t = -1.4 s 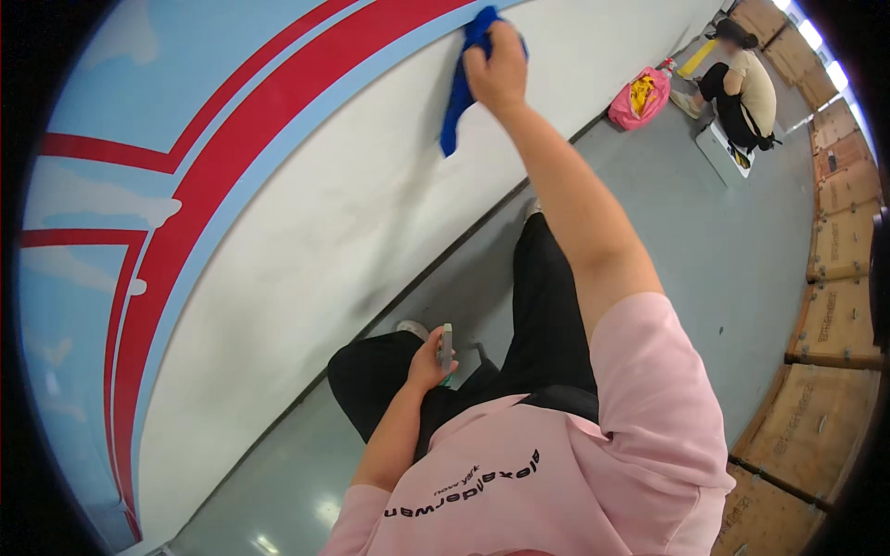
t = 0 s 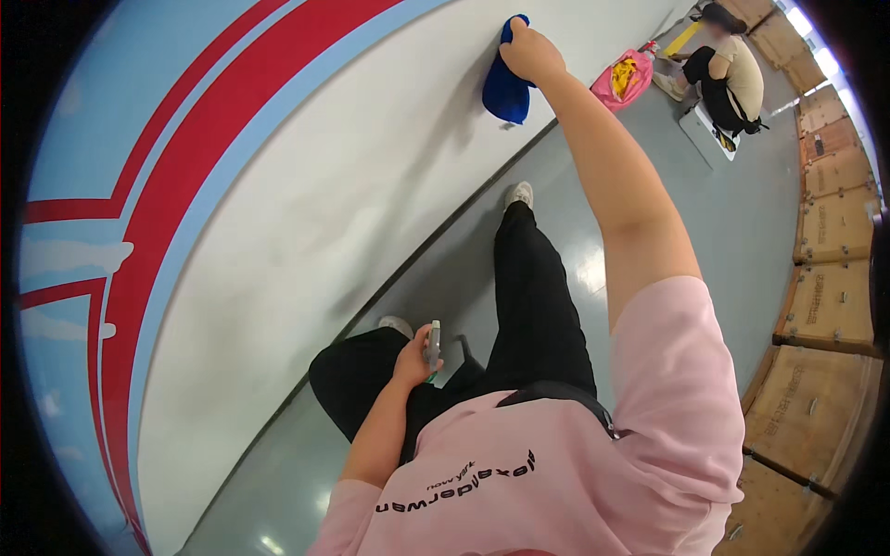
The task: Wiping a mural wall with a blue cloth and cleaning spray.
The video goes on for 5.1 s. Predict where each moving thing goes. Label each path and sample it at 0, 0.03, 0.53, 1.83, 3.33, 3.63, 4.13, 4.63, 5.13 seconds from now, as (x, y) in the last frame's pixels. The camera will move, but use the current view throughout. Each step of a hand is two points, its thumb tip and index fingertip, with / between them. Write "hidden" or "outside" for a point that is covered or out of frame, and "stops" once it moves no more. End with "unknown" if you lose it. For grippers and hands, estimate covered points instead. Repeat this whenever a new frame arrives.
blue cloth: (506, 81) (506, 82) (517, 64) (337, 262) (196, 323) (190, 360) (200, 369) (210, 368) (197, 400)
green spray bottle with gray trigger head: (432, 353) (432, 353) (430, 355) (441, 363) (466, 348) (463, 349) stops
left hand: (435, 364)/(427, 327) (435, 364)/(427, 328) (434, 364)/(424, 328) (442, 371)/(441, 337) (466, 365)/(463, 330) (465, 364)/(455, 333) (467, 373)/(457, 342) (457, 371)/(442, 344) (462, 368)/(448, 341)
right hand: (505, 47)/(509, 35) (505, 47)/(508, 36) (533, 27)/(551, 15) (335, 244)/(342, 216) (197, 330)/(170, 329) (199, 374)/(179, 386) (209, 375)/(191, 387) (205, 365)/(199, 362) (185, 394)/(179, 391)

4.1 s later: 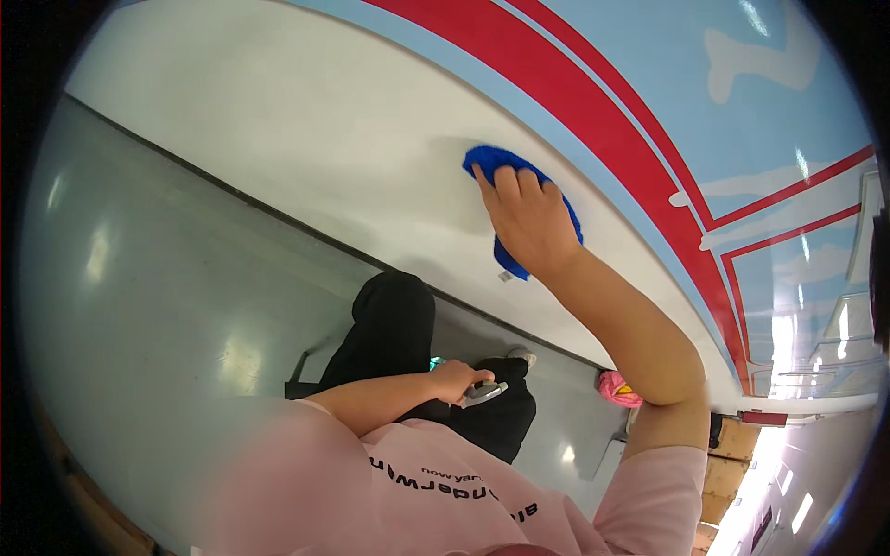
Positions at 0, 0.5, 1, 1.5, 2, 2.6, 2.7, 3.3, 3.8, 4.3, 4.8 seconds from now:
blue cloth: (520, 199) (514, 207) (463, 175) (477, 201) (458, 198) (434, 203) (421, 191) (388, 180) (440, 240) (500, 351) (477, 370)
green spray bottle with gray trigger head: (476, 391) (481, 384) (482, 387) (481, 385) (481, 387) (486, 390) (487, 391) (489, 391) (488, 387) (486, 390) (462, 366)
left hand: (457, 398)/(485, 381) (464, 392)/(490, 373) (465, 394)/(492, 376) (463, 394)/(490, 374) (464, 396)/(491, 376) (468, 398)/(495, 377) (468, 398)/(496, 378) (471, 399)/(497, 377) (470, 396)/(498, 375) (468, 399)/(496, 375) (451, 378)/(473, 343)
right hand: (503, 202)/(476, 168) (516, 201)/(518, 194) (472, 160)/(474, 151) (462, 209)/(453, 191) (455, 196)/(447, 177) (436, 194)/(422, 164) (428, 171)/(409, 140) (397, 154)/(391, 141) (430, 228)/(432, 225) (497, 349)/(489, 339) (475, 366)/(475, 347)

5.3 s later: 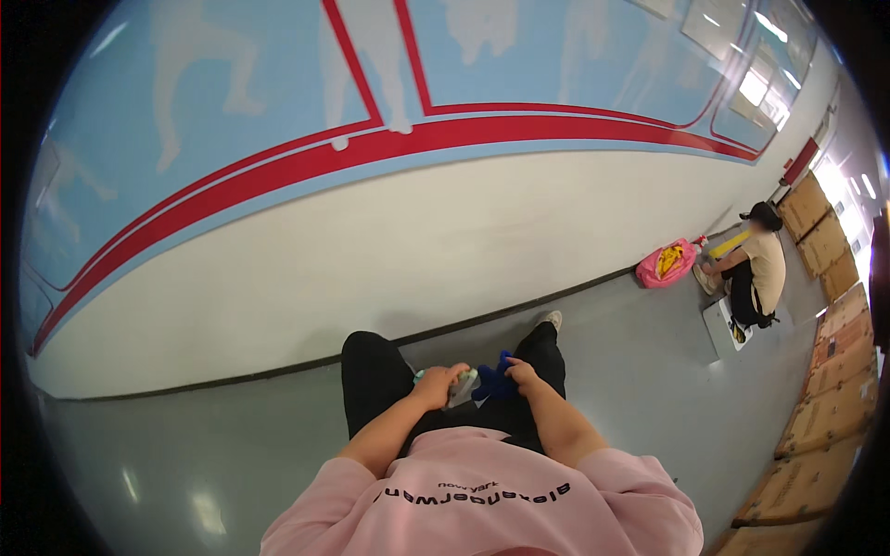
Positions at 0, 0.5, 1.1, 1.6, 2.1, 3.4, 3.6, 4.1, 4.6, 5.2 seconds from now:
blue cloth: (494, 379) (485, 376) (489, 379) (476, 325) (478, 332) (467, 328) (467, 289) (495, 278) (467, 272) (399, 252)
green spray bottle with gray trigger head: (458, 389) (452, 397) (454, 395) (448, 374) (453, 377) (455, 390) (456, 389) (461, 393) stops
left hand: (448, 392)/(462, 364) (438, 398)/(462, 379) (442, 396)/(466, 378) (459, 373)/(455, 335) (467, 379)/(470, 351) (458, 395)/(457, 360) (457, 397)/(460, 364) (458, 402)/(461, 370) (458, 405)/(462, 373) (463, 403)/(468, 375)
right hand: (499, 373)/(497, 356) (488, 372)/(487, 354) (489, 373)/(487, 357) (486, 326)/(478, 309) (488, 318)/(474, 306) (473, 300)/(471, 299) (482, 261)/(479, 261) (488, 258)/(496, 255) (458, 255)/(465, 252) (387, 235)/(396, 230)

